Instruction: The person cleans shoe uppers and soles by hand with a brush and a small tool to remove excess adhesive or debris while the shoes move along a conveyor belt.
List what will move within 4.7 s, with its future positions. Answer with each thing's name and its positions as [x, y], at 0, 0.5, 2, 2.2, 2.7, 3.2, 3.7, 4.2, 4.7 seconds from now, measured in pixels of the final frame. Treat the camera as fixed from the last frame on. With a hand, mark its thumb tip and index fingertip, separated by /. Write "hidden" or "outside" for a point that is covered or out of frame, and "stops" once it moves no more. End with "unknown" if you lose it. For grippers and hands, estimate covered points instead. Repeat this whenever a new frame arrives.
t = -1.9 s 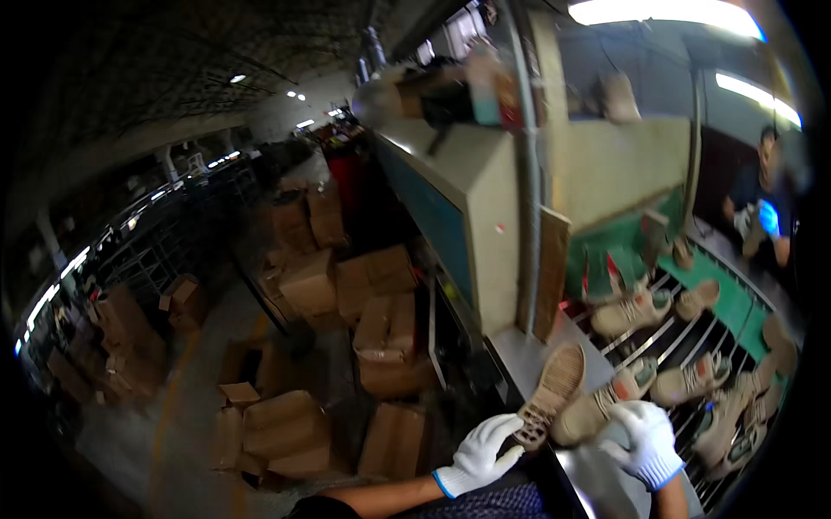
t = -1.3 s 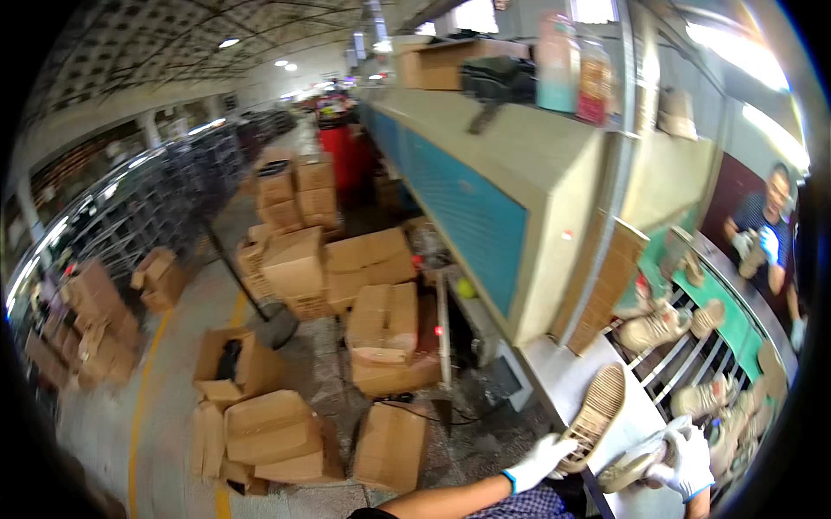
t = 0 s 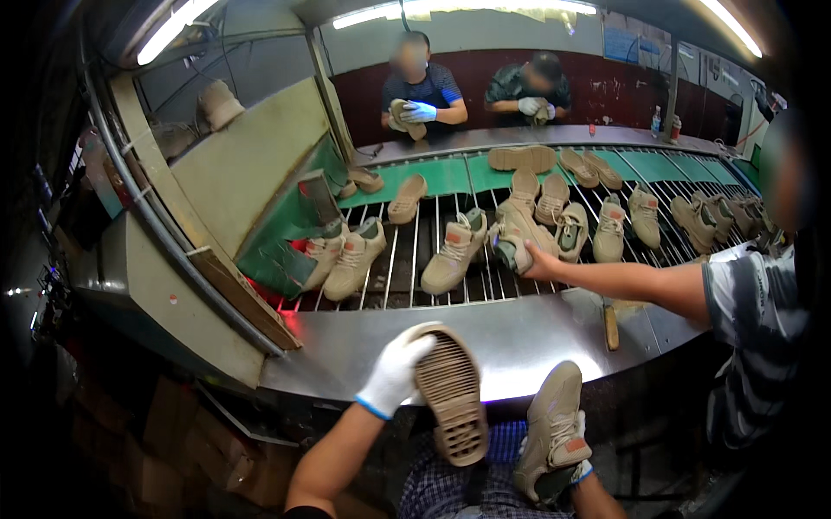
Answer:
tan rubber sole: [451, 396] [501, 416] [509, 421] [504, 407] [502, 408] [486, 420] [483, 414] [444, 400] [444, 407]
beige laced shoe upper: [552, 435] [528, 457] [519, 462] [503, 462] [508, 461] [491, 460] [488, 457] [460, 445] [435, 430]
left hand: [430, 338]/[442, 327] [520, 446]/[527, 390] [485, 466]/[480, 420] [494, 433]/[488, 405] [500, 422]/[520, 392] [468, 447]/[487, 392] [475, 427]/[499, 387] [443, 464]/[427, 399] [422, 382]/[430, 378]
right hand: [573, 410]/[535, 414] [549, 444]/[517, 450] [531, 433]/[544, 370] [513, 435]/[517, 387] [526, 428]/[531, 387] [513, 426]/[510, 387] [516, 419]/[513, 385] [452, 415]/[460, 346] [431, 458]/[455, 401]

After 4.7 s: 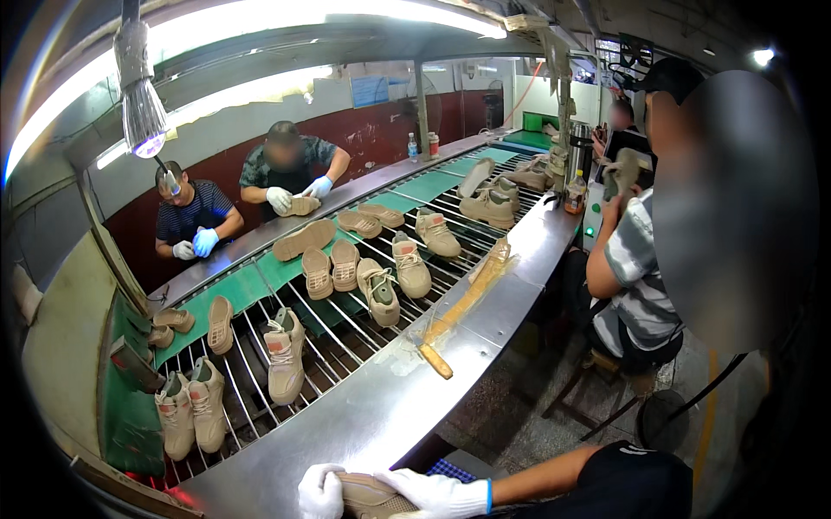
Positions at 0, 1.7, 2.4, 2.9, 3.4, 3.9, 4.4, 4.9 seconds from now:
tan rubber sole: [366, 483] [364, 491] [325, 497] [394, 504] [434, 483] outside [440, 513] [445, 505]
beige laced shoe upper: [377, 503] outside outside [344, 510] [452, 514] [417, 495] [411, 490] [422, 489]
left hand: [332, 475]/[336, 468] [334, 471]/[337, 479] [275, 486]/[287, 469] [285, 503]/[308, 486] [415, 449]/[427, 448] outside outside/[411, 513] outside/[400, 495]
right hand: outside/[368, 473] [395, 506]/[360, 485] outside/[297, 470] outside/[419, 494] [434, 507]/[408, 451] outside/[452, 498] outside/[431, 489] outside/[431, 471]

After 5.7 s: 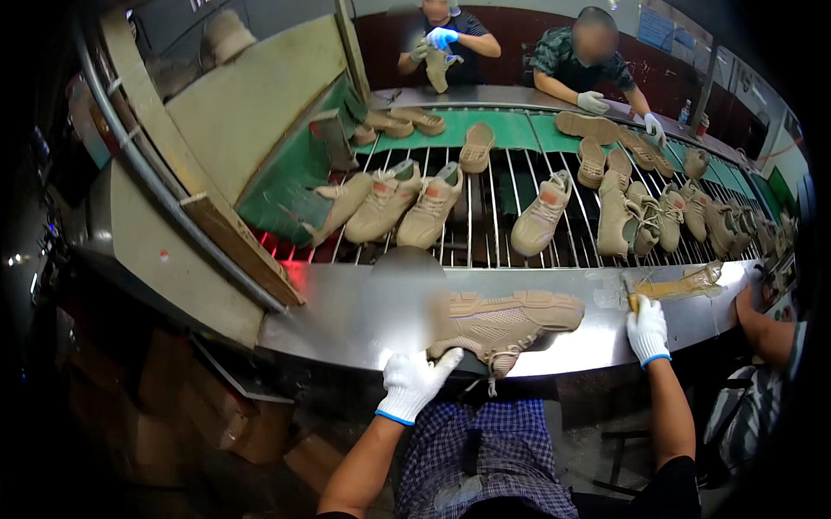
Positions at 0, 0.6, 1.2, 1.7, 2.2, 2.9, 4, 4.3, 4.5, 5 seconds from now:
tan rubber sole: [506, 309] [518, 295] [519, 295] [465, 305] [471, 313] [497, 315] [483, 266] [465, 325] [463, 313] [496, 293]
beige laced shoe upper: [493, 336] [497, 337] [494, 332] [473, 333] [475, 338] [488, 344] [480, 300] [461, 346] [463, 335] [504, 249]
small knife with yellow handle: [632, 298] [515, 308] [525, 316] [563, 315] [554, 313] [540, 343] [617, 320] stops
left hand: [462, 355]/[430, 350] [480, 355]/[471, 292] [480, 354]/[480, 288] [541, 314]/[524, 280] [431, 358]/[417, 303] [471, 347]/[482, 297] [487, 335]/[486, 282] [485, 404]/[507, 384] [488, 383]/[516, 363] [554, 219]/[560, 200]
right hand: [632, 318]/[641, 298] [518, 320]/[535, 314] [526, 335]/[547, 323] [555, 324]/[570, 311] [541, 322]/[548, 311] [540, 358]/[551, 349] [532, 270]/[530, 259] [513, 352]/[504, 333] [512, 336]/[494, 327] [623, 173]/[625, 170]

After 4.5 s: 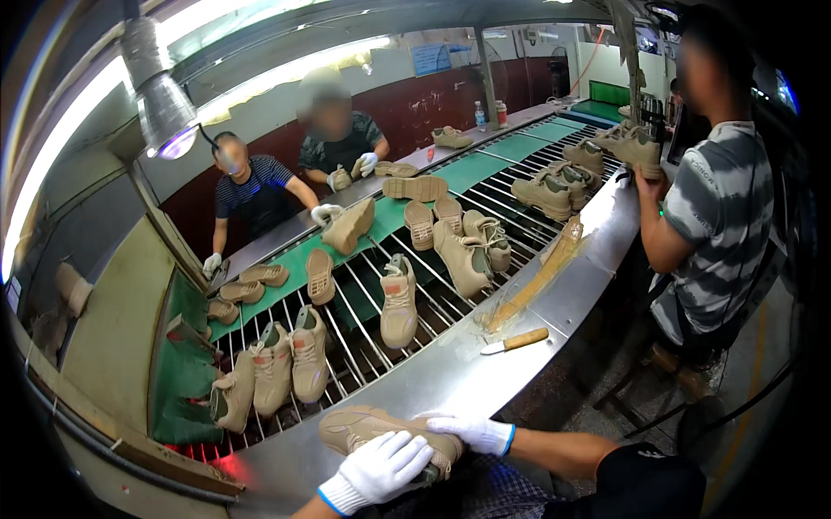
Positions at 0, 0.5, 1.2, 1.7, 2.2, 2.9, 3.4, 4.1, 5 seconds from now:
tan rubber sole: [387, 422] [396, 361] [366, 320] stops
beige laced shoe upper: [390, 444] [372, 368] [361, 344] [353, 326] stops
tan rubber sole: [419, 224] [419, 224] [414, 212] [302, 325] [263, 489] [259, 456] stops
tan rubber sole: [448, 213] [448, 213] [457, 197] [384, 305] [307, 455] stops
beige laced shoe upper: [461, 257] [461, 257] [461, 257] [461, 257] [461, 257] [461, 257] [461, 257] [376, 355] [246, 460]
beige laced shoe upper: [488, 240] [488, 240] [488, 240] [488, 240] [488, 240] [488, 240] [494, 242] [497, 241] [432, 357]
left hand: [420, 475]/[429, 450] [394, 317]/[392, 297] [414, 229]/[404, 223] [313, 395]/[282, 362] [335, 504]/[313, 494] [373, 484]/[357, 473] [497, 303]/[463, 274] [323, 400]/[343, 378] [237, 493]/[249, 470]
right hand: [427, 422]/[411, 422] [445, 222]/[448, 215] [454, 209]/[463, 203] [426, 370]/[410, 338] [376, 454]/[357, 431] [427, 262]/[436, 234] [501, 243]/[512, 238] [507, 238]/[499, 240] [480, 379]/[465, 353]

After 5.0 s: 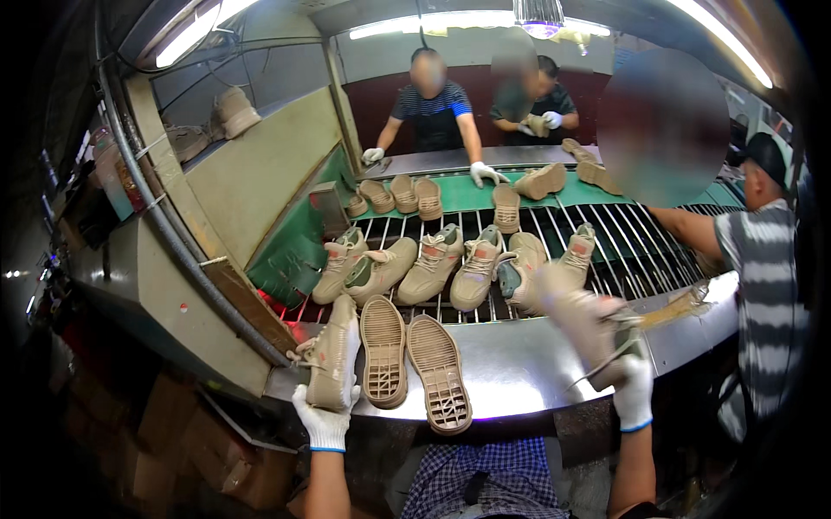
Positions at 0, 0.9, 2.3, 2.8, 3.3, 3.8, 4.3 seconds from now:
tan rubber sole: [383, 350] [374, 343] [514, 416] [502, 421] [496, 392] [511, 434] [523, 434]
beige laced shoe upper: [332, 354] [303, 360] stops
beige laced shoe upper: [587, 324] [557, 354] [529, 466] [525, 464] [503, 456] [532, 467] [528, 474]
left hand: [297, 384]/[324, 366] [429, 333]/[403, 311] [526, 455]/[528, 402] [522, 447]/[524, 402] [507, 432]/[498, 366] [502, 476]/[493, 431] [516, 453]/[539, 407]
right hand: [624, 356]/[616, 331] [593, 368]/[573, 358] [554, 455]/[514, 464] [545, 454]/[515, 464] [547, 430]/[542, 415] [536, 424]/[540, 384] [558, 432]/[558, 400]

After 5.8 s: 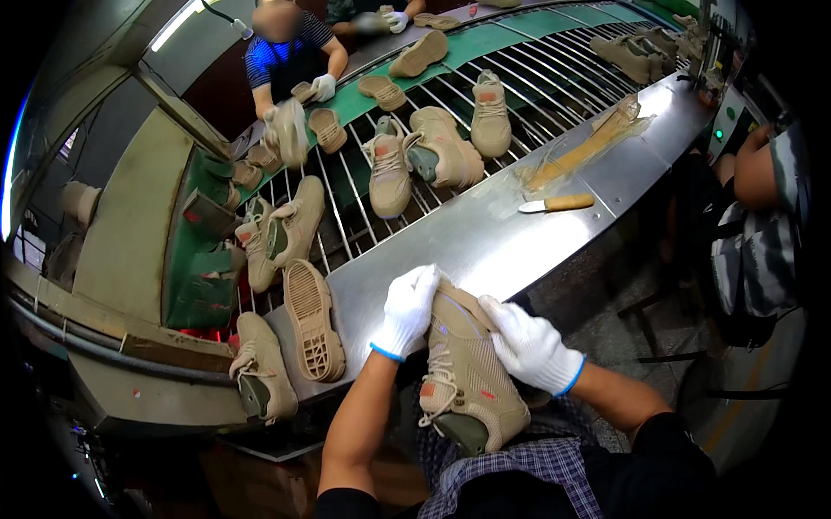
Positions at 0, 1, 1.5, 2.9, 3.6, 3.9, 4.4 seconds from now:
tan rubber sole: [470, 305] [476, 347] [512, 385] [499, 399] [504, 406] [501, 396] [495, 393]
beige laced shoe upper: [467, 376] [471, 395] [467, 390] [483, 368] [471, 352] [471, 349] [478, 361]
left hand: [433, 274]/[446, 285] [454, 304]/[449, 322] [381, 308]/[413, 301] [472, 328]/[484, 337] [506, 427]/[478, 391] [509, 409]/[476, 381] [503, 414]/[466, 375]
right hand: [498, 335]/[490, 294] [499, 375]/[475, 333] [447, 377]/[436, 321] [519, 407]/[512, 350] [507, 428]/[505, 382] [503, 413]/[497, 369] [507, 414]/[492, 357]

